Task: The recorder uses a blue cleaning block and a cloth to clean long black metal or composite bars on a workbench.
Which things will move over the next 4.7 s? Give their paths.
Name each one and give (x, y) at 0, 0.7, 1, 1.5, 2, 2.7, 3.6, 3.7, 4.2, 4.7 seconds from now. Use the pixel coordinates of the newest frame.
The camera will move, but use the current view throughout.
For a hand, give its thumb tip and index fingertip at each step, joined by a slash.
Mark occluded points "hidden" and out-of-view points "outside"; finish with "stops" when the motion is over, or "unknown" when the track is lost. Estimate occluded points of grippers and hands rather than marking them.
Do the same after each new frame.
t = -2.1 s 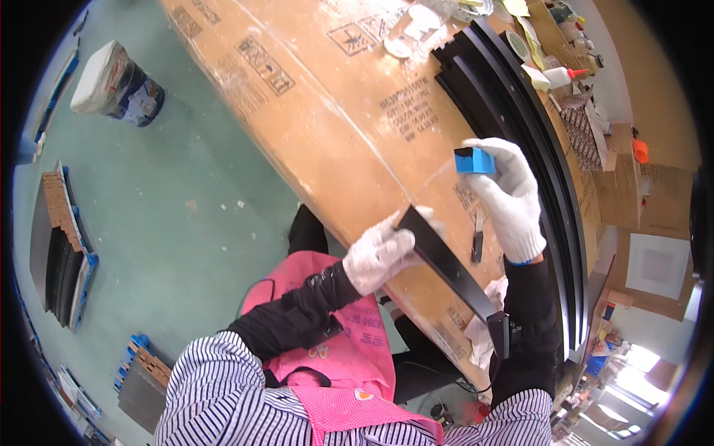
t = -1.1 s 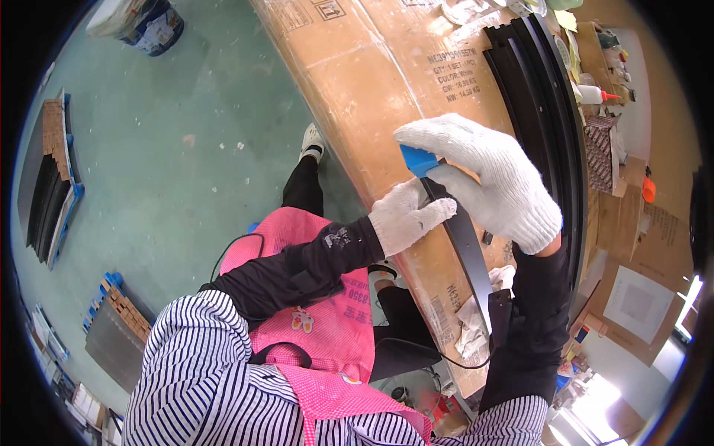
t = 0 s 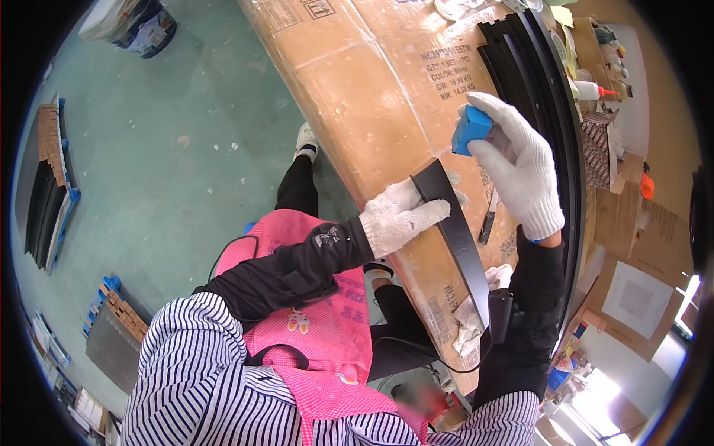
long flat black bar: (477, 288) (476, 280) (476, 278) (475, 281) (464, 259) (461, 287) (459, 319) (457, 319) (409, 314) (399, 297)
blue cleaning block: (471, 130) (446, 131) (402, 155) (405, 174) (446, 66) stops
left hand: (443, 206)/(454, 182) (448, 202)/(454, 192) (439, 204)/(433, 195) (439, 204)/(437, 188) (440, 197)/(453, 182) (386, 172)/(395, 160) (356, 231)/(389, 222) (346, 227)/(376, 223) (245, 277)/(261, 259) (195, 235)/(207, 219)
right hand: (472, 147)/(466, 99) (454, 146)/(443, 96) (425, 174)/(395, 142) (423, 171)/(398, 139) (461, 84)/(468, 44) (488, 317)/(505, 317) (461, 184)/(465, 186) (452, 206)/(456, 204) (404, 349)/(403, 334) (417, 362)/(416, 360)

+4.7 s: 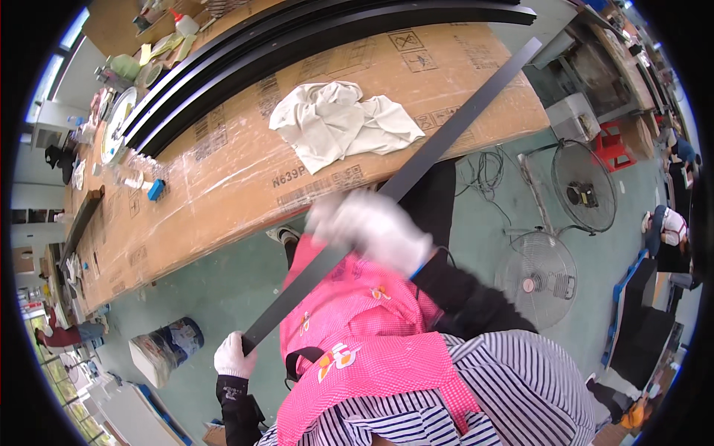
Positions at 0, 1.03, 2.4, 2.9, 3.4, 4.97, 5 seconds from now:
long flat black bar: (393, 190) (367, 220) (381, 206) (284, 228) (214, 221) (219, 211) (219, 211)
blue cleaning block: (156, 190) (156, 190) (156, 190) (156, 190) (156, 190) (227, 149) (225, 148)
blade with black taped handle: hidden (509, 98) (536, 83) (391, 49) (230, 119) stops
left hand: (251, 348)/(241, 337) (304, 306)/(281, 288) (258, 335)/(244, 323) (223, 287)/(205, 267) (191, 255)/(173, 237) (187, 255)/(165, 235) (187, 256)/(165, 236)
right hand: (354, 227)/(350, 227) (514, 85)/(505, 87) (525, 73)/(521, 70) (378, 41)/(389, 41) (215, 114)/(218, 104) (239, 142)/(239, 137) (239, 141)/(236, 139)

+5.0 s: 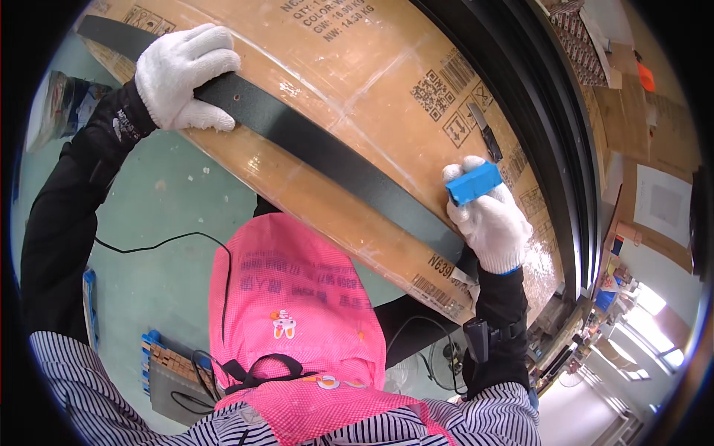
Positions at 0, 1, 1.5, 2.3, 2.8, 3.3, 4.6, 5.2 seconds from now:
blue cleaning block: (474, 184) (449, 193) (446, 186) (450, 187) (448, 191) (440, 181) (442, 190) (392, 118)
right hand: (480, 193)/(466, 159) (436, 211)/(435, 177) (431, 203)/(433, 171) (436, 204)/(437, 174) (438, 208)/(437, 176) (427, 198)/(424, 165) (437, 211)/(430, 179) (382, 137)/(382, 104)

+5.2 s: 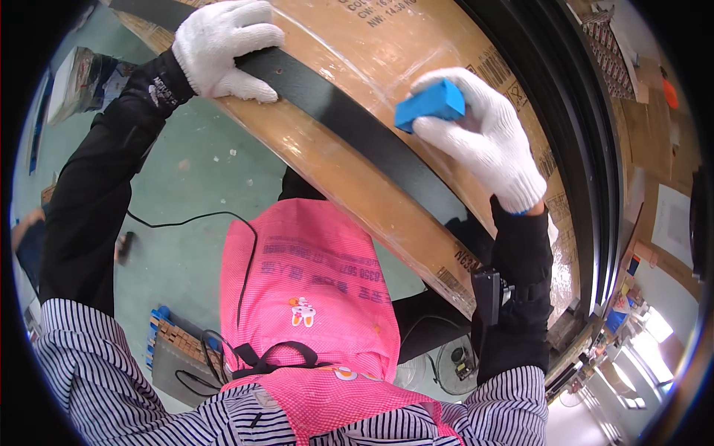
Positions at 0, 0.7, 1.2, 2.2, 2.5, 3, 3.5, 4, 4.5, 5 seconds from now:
long flat black bar: (382, 147) (376, 141) (375, 144) (372, 137) (366, 132) (353, 123) (370, 137) (388, 155) (391, 162) (385, 155)
blue cleaning block: (430, 106) (387, 82) (384, 88) (385, 80) (424, 122) (302, 30) (466, 116) (492, 201) (499, 221) (518, 240)
left hand: (261, 101)/(274, 37) (263, 99)/(280, 37) (264, 101)/(281, 39) (266, 104)/(283, 39) (260, 103)/(277, 36) (270, 103)/(283, 38) (265, 105)/(279, 39) (255, 98)/(269, 34) (252, 88)/(259, 30) unknown
right hand: (418, 125)/(419, 93) (385, 111)/(382, 78) (376, 116)/(378, 80) (381, 103)/(382, 73) (417, 143)/(411, 105) (308, 56)/(304, 26) (451, 140)/(448, 105) (486, 221)/(482, 191) (492, 237)/(494, 212) (509, 253)/(514, 231)

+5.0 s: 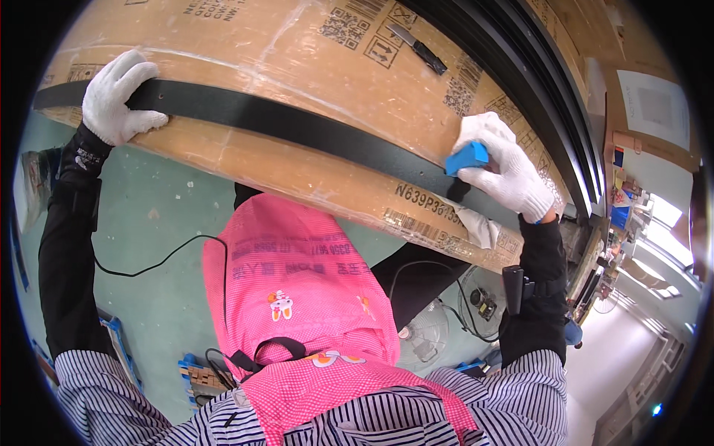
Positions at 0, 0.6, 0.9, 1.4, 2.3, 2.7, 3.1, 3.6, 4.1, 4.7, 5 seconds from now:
long flat black bar: (297, 128) (284, 123) (262, 121) (255, 111) (336, 128) (331, 127) (330, 130) stops
blue cleaning block: (466, 158) (365, 116) (383, 118) (492, 178) (514, 207) (475, 172) (446, 149) (502, 173) (497, 171) (487, 170) (479, 163)
right hand: (463, 175)/(458, 150) (368, 135)/(353, 109) (385, 136)/(373, 115) (495, 192)/(486, 176) (515, 210)/(511, 199) (462, 169)/(478, 169) (441, 153)/(457, 153) (516, 170)/(503, 167) (488, 174)/(496, 161) (476, 180)/(481, 159) (470, 172)/(475, 152)

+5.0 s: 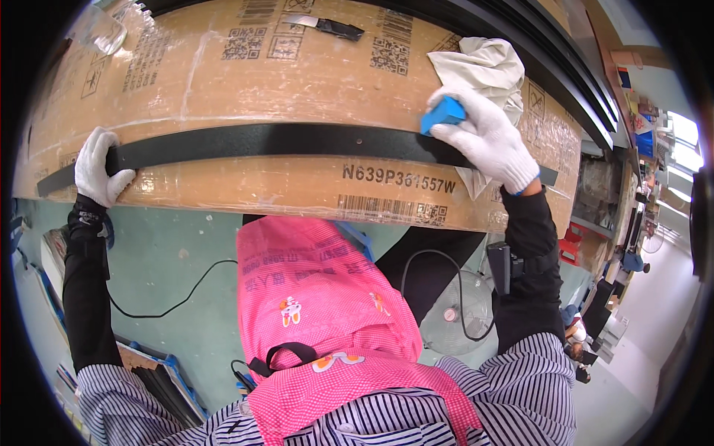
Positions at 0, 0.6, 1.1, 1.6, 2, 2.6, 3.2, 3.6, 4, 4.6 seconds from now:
long flat black bar: (298, 138) (300, 139) (301, 138) (297, 140) (300, 141) (338, 141) (314, 133) (393, 206) (395, 225) (355, 239)
blue cleaning block: (443, 116) (470, 119) (447, 109) (418, 121) (408, 117) (573, 174) (560, 216) (525, 261) (502, 277) (483, 257)
left hand: (132, 167)/(112, 142) (130, 167)/(111, 142) (132, 167)/(111, 142) (132, 170)/(111, 145) (123, 169)/(108, 144) (126, 166)/(108, 146) (144, 170)/(131, 142) (243, 257)/(228, 233) (264, 272)/(240, 304) (205, 335)/(192, 353)
right hand: (436, 130)/(434, 106) (440, 126)/(458, 119) (421, 120)/(443, 104) (404, 132)/(426, 108) (391, 128)/(422, 116) (564, 162)/(570, 171) (571, 221)/(558, 211) (540, 261)/(524, 254) (520, 275)/(502, 269) (504, 243)/(476, 242)

